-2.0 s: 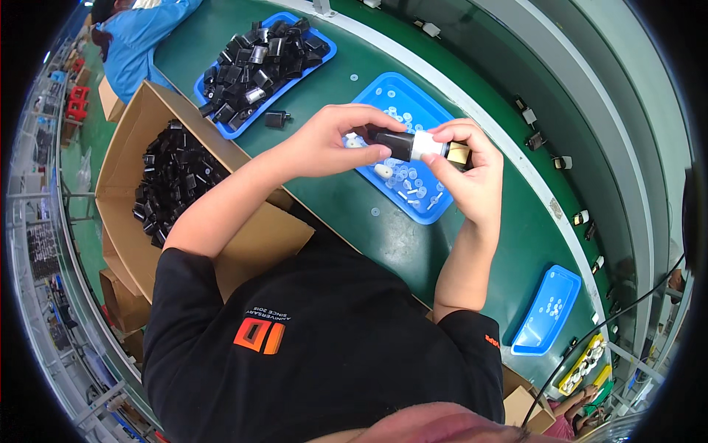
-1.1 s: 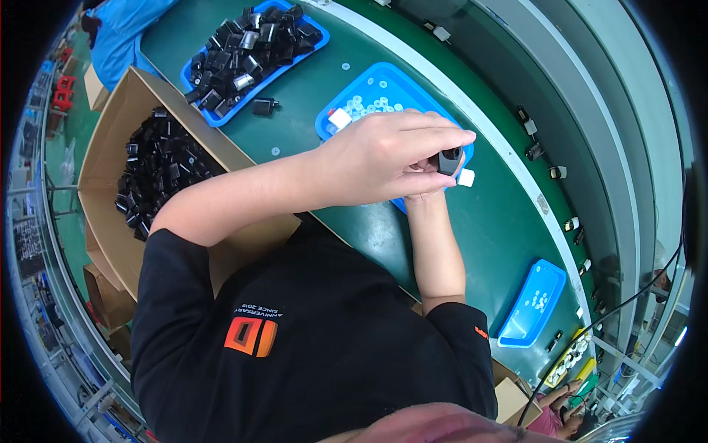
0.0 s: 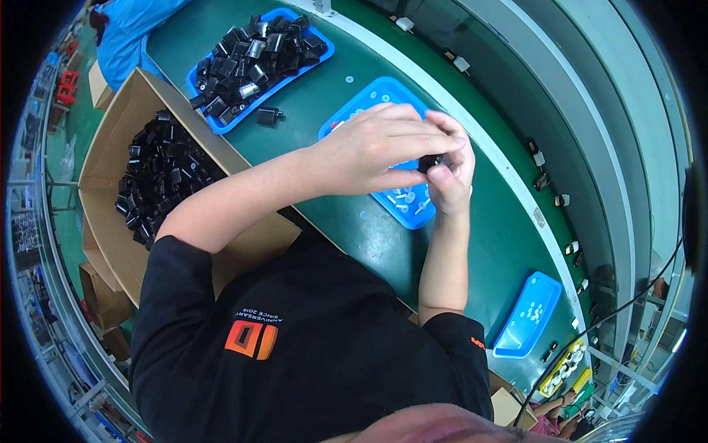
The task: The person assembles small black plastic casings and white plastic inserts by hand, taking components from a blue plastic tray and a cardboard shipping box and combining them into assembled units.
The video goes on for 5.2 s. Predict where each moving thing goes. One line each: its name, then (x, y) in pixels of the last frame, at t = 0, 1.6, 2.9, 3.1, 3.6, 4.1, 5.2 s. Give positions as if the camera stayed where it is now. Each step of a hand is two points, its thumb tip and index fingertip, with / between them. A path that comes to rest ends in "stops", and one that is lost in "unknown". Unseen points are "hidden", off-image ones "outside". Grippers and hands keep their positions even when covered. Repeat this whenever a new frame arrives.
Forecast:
black plastic casing: hidden (176, 102) (357, 134) (400, 140) (397, 134) (390, 135) (449, 160)
white insert with battery frame: hidden hidden (464, 159) (458, 152) (451, 144) (441, 142) hidden
left hand: (420, 180)/(453, 143) (179, 103)/(173, 86) (352, 158)/(361, 122) (399, 163)/(411, 127) (399, 154)/(411, 119) (394, 151)/(406, 122) (443, 179)/(465, 139)
right hand: (442, 179)/(438, 116) (557, 182)/(563, 174) (436, 178)/(468, 137) (435, 164)/(462, 136) (426, 154)/(452, 128) (439, 156)/(460, 115) (460, 147)/(437, 128)

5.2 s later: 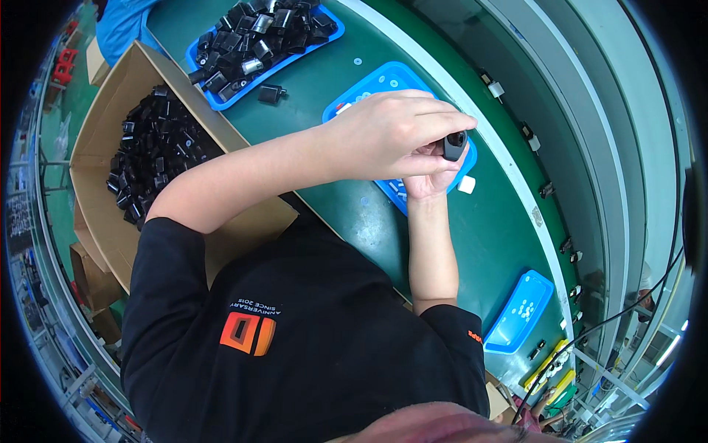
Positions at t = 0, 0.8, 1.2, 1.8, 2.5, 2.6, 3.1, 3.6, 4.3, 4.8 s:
black plastic casing: (454, 145) (455, 146) (454, 144) (435, 133) (430, 114) (434, 117) (477, 97) hidden hidden hidden
white insert with battery frame: hidden hidden hidden hidden hidden hidden (517, 135) (535, 145) (498, 109) (491, 128)
left hand: (447, 165)/(471, 126) (446, 167)/(475, 123) (446, 164)/(476, 121) (423, 146)/(459, 102) (429, 135)/(416, 70) (427, 139)/(421, 76) (363, 112)/(360, 21) (157, 129)/(155, 120) (203, 145)/(184, 143) (162, 135)/(150, 116)
right hand: (464, 135)/(441, 114) (453, 131)/(433, 117) (457, 139)/(437, 118) (425, 141)/(439, 90) (438, 138)/(422, 88) (431, 144)/(428, 93) (475, 99)/(481, 88) (530, 146)/(535, 135) (504, 118)/(509, 93) (479, 138)/(495, 109)

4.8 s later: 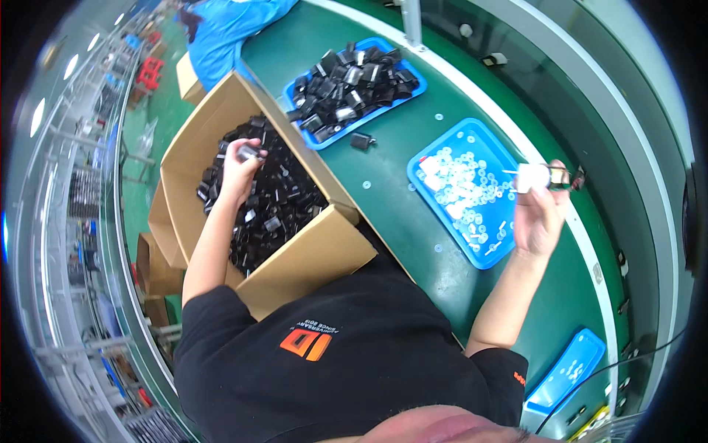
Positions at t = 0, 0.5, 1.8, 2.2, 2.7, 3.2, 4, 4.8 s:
black plastic casing: (249, 153) (438, 156) (468, 175) (495, 196) (496, 199) (495, 199) (484, 180) (468, 168)
white insert with battery frame: (542, 178) (531, 202) (500, 180) hidden hidden hidden hidden (466, 142)
left hand: (259, 160)/(248, 141) (429, 179)/(454, 144) (464, 191)/(486, 159) (493, 218)/(510, 179) (497, 222)/(513, 183) (495, 221)/(513, 181) (477, 194)/(496, 133) (465, 182)/(467, 129)
right hand: (537, 189)/(552, 161) (506, 208)/(542, 180) (488, 180)/(492, 163) (510, 190)/(502, 173) (508, 189)/(497, 177) (506, 181)/(494, 174) (483, 190)/(485, 145) (460, 187)/(470, 150)

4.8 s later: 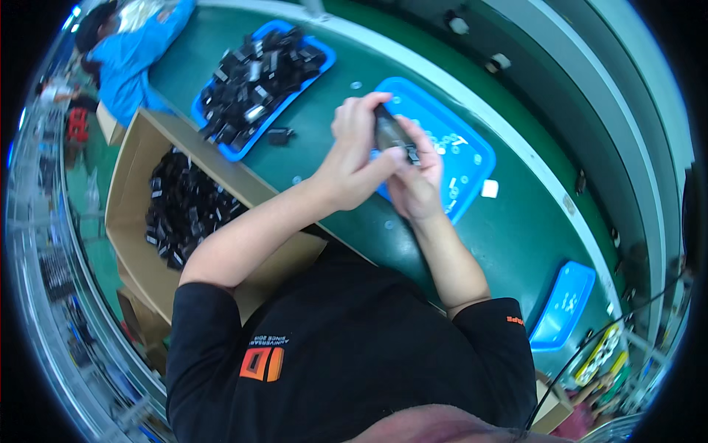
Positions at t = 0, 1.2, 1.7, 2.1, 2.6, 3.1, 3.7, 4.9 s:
black plastic casing: hidden hidden hidden hidden (191, 181) (369, 125) (419, 137) (458, 167)
white insert with battery frame: hidden (520, 73) (545, 102) (546, 111) (546, 116) (466, 159) (463, 142) hidden
left hand: (396, 157)/(385, 96) (182, 166)/(178, 160) (211, 196)/(198, 182) (214, 191)/(205, 186) (200, 179)/(184, 175) (375, 150)/(385, 111) (418, 155)/(437, 118) (458, 194)/(474, 144)
right hand: (391, 163)/(395, 117) (512, 68)/(527, 69) (551, 104)/(544, 90) (558, 113)/(547, 96) (557, 122)/(549, 97) (453, 165)/(467, 139) (452, 144)/(461, 128) (457, 152)/(446, 129)

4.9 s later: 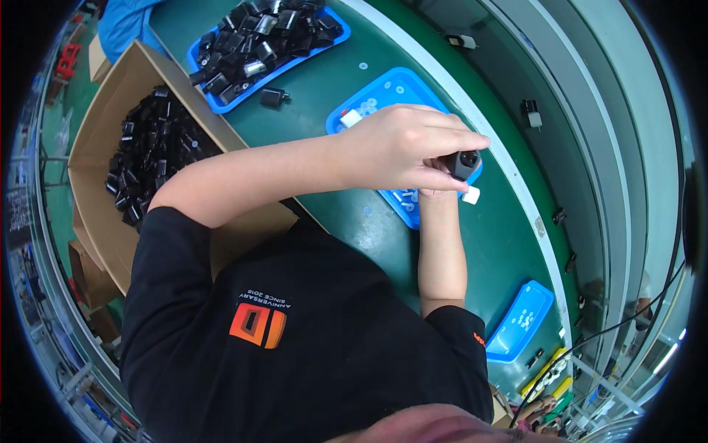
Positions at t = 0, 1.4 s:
black plastic casing: (465, 164) (447, 123)
left hand: (458, 190)/(485, 146) (444, 151)/(442, 83)
right hand: (459, 152)/(453, 128) (453, 150)/(439, 95)

